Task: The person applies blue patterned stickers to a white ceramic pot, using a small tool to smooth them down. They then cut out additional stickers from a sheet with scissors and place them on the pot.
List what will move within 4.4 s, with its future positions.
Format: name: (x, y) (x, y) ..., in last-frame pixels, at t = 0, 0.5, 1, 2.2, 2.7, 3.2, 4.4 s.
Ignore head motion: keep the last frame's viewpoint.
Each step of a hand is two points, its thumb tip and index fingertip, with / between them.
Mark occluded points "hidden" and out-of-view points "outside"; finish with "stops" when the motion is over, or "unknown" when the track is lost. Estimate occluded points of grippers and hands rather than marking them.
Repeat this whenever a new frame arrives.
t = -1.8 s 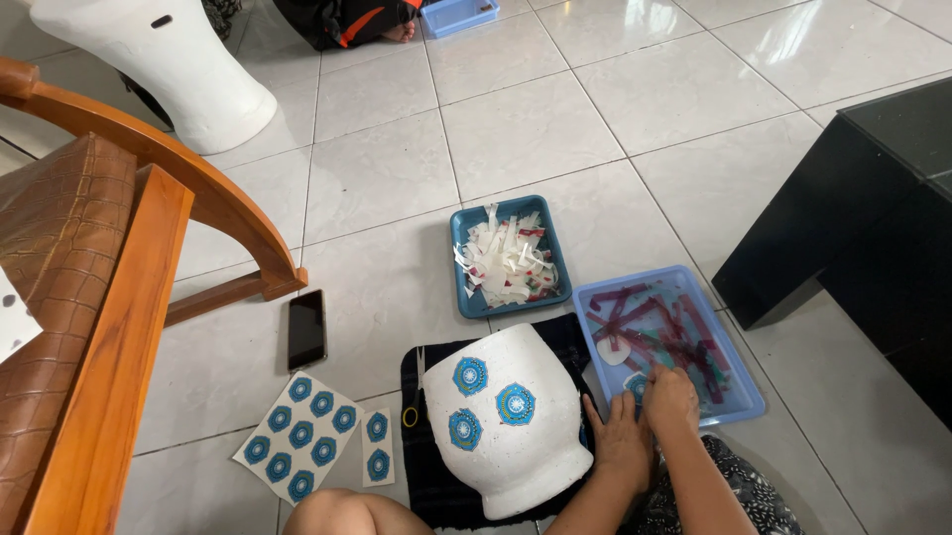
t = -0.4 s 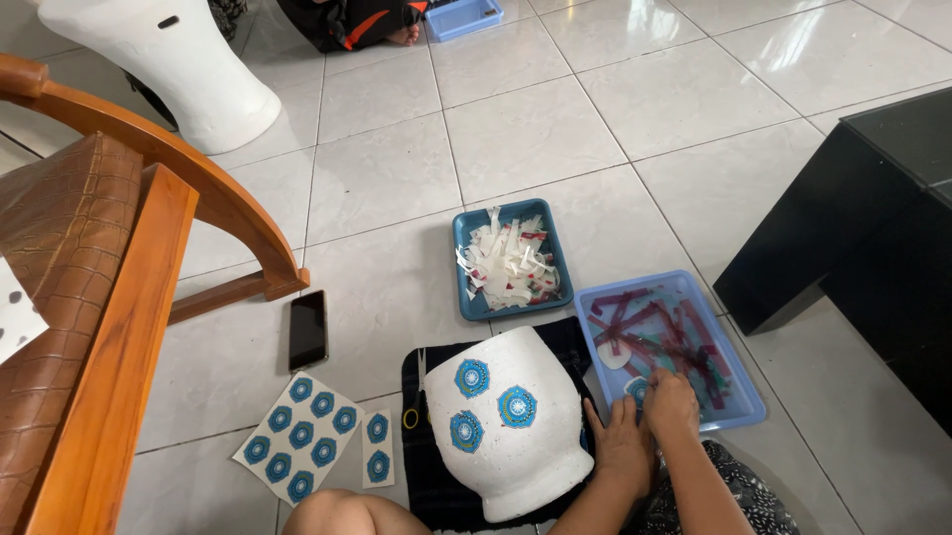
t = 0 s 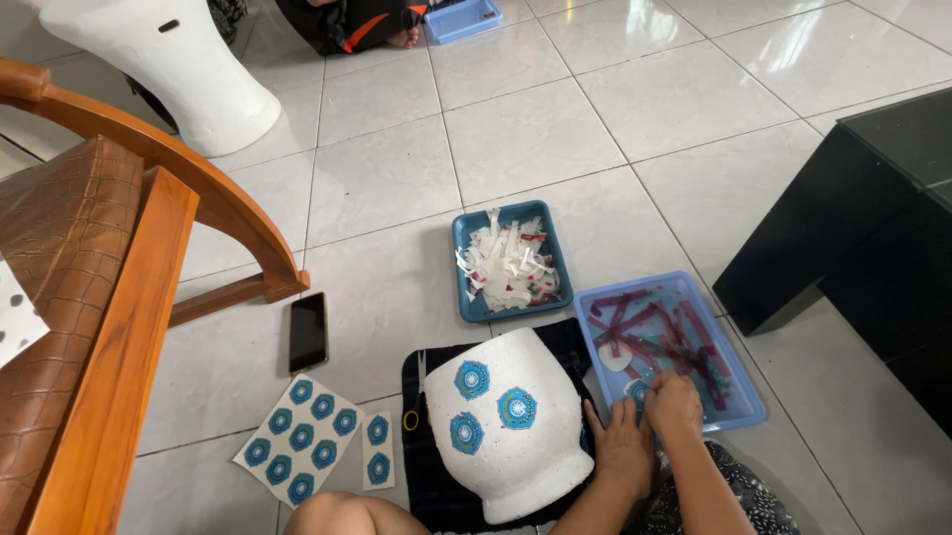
left hand: (651, 461)/(649, 403) (652, 474)/(645, 400) (638, 397)/(642, 386) (647, 384)/(637, 391) (644, 393)/(642, 389) (653, 387)/(643, 388) (643, 387)/(636, 393)
right hand: (654, 392)/(653, 388) (656, 386)/(653, 392) (672, 360)/(664, 383) (654, 394)/(648, 391) (651, 387)/(649, 388) stops

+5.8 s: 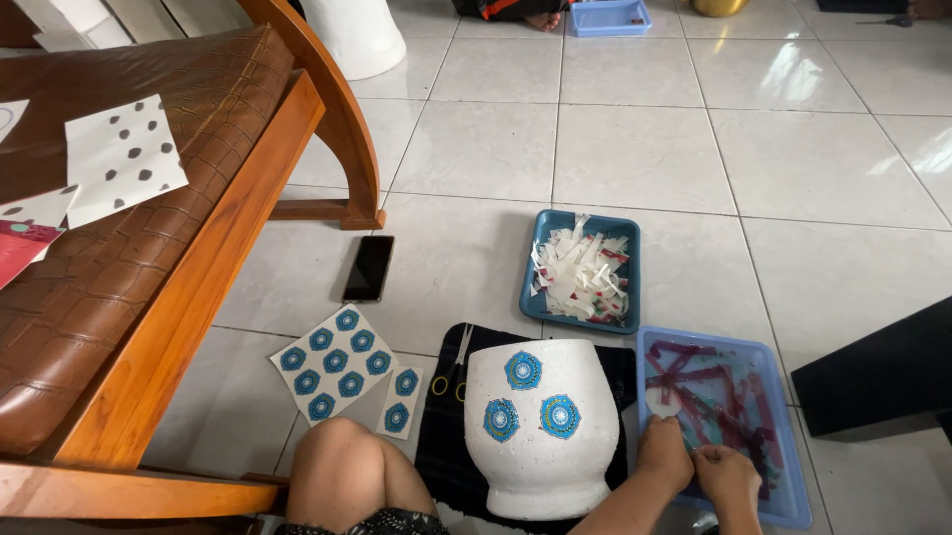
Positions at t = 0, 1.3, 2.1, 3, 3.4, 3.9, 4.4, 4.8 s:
blue patterned sticker cutout: hidden (690, 438) (700, 412) (679, 433) (678, 435) (676, 431) stops
left hand: (685, 455)/(674, 434) (688, 450)/(686, 435) (699, 405)/(697, 403) (680, 496)/(686, 438) (681, 496)/(685, 439) (682, 495)/(687, 437) (688, 443)/(686, 450) (684, 441)/(689, 451)
right hand: (696, 453)/(696, 456) (696, 441)/(692, 446) (710, 421)/(713, 411) (690, 444)/(690, 438) (691, 446)/(689, 447) (687, 443)/(685, 446) (704, 445)/(691, 446) (694, 449)/(691, 441)

